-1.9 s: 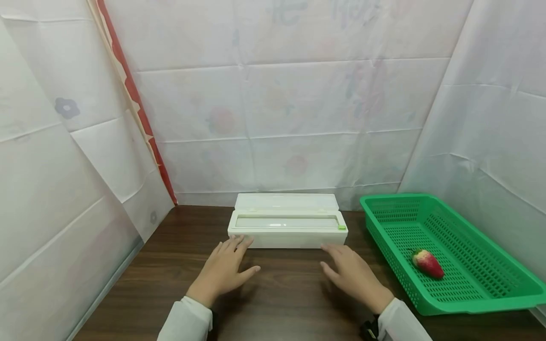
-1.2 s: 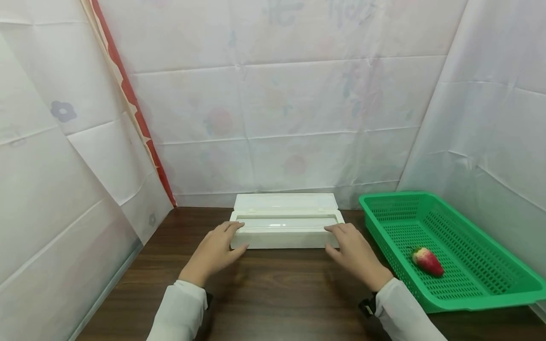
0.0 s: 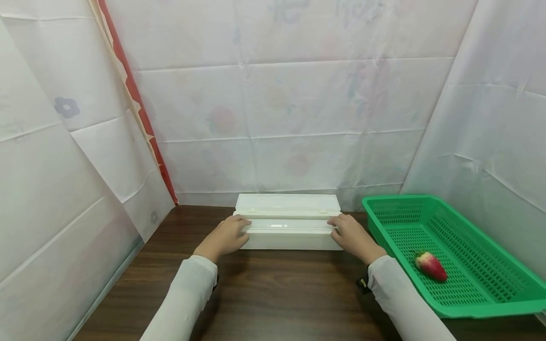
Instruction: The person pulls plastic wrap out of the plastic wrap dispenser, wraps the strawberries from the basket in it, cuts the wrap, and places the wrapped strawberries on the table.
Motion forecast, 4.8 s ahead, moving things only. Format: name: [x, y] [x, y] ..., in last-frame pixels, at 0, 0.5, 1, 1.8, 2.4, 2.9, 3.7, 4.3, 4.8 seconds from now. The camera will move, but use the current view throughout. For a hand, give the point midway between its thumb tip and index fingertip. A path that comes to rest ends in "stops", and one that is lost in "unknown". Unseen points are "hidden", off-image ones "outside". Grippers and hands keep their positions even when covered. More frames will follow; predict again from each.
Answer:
left hand: [242, 229] [240, 230] [241, 228] [241, 227] [240, 225] [240, 225] [242, 224] [240, 219] [239, 217]
right hand: [323, 227] [325, 227] [326, 228] [324, 228] [325, 226] [326, 225] [324, 223] [326, 217] [326, 215]

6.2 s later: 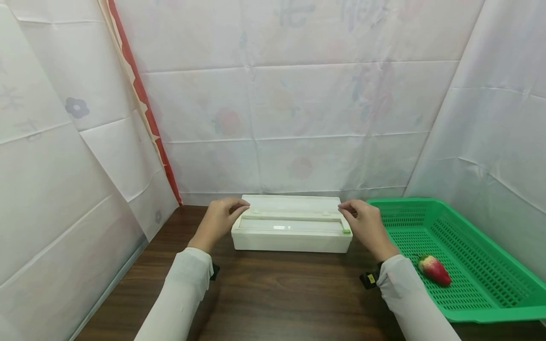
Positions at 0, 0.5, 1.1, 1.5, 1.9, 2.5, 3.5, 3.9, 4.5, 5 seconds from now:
left hand: [240, 208] [240, 205] [238, 203] [238, 202] [237, 201] [236, 198] [235, 195] stops
right hand: [333, 210] [334, 207] [335, 205] [336, 203] [337, 201] [339, 200] [342, 197] stops

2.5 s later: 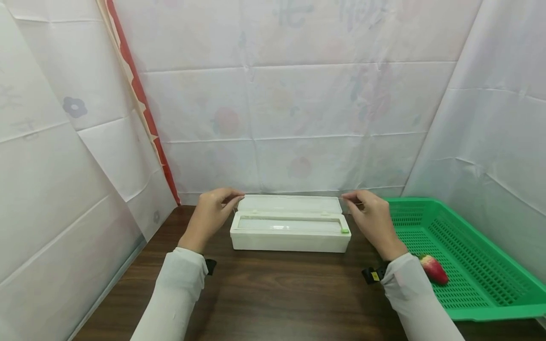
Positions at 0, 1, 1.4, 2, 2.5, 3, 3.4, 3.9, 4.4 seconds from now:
left hand: [235, 198] [234, 195] [233, 194] [233, 194] [231, 193] [229, 191] stops
right hand: [338, 200] [341, 197] [341, 196] [342, 195] [343, 194] [344, 193] [345, 193] stops

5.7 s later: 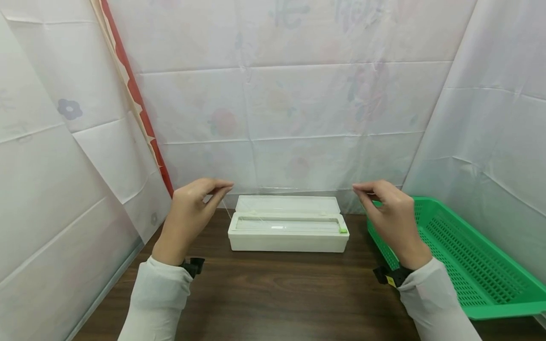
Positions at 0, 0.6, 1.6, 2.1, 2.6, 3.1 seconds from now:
clear plastic wrap sheet: [292, 206] [292, 206] [292, 214] [293, 222] [293, 230] [292, 244]
left hand: [223, 189] [222, 192] [220, 206] [220, 219] [220, 232] [226, 250]
right hand: [349, 190] [351, 193] [356, 211] [358, 221] [359, 232] [354, 250]

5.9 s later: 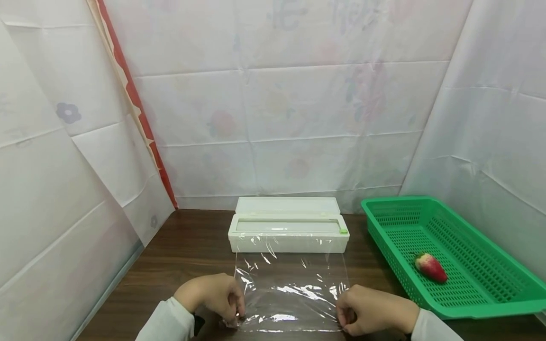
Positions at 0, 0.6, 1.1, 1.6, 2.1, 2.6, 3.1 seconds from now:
left hand: [229, 322] [231, 314] [238, 301] [238, 297] [238, 282] unknown
right hand: [340, 331] [334, 327] [333, 323] [336, 312] [337, 302] [341, 288] [348, 276]

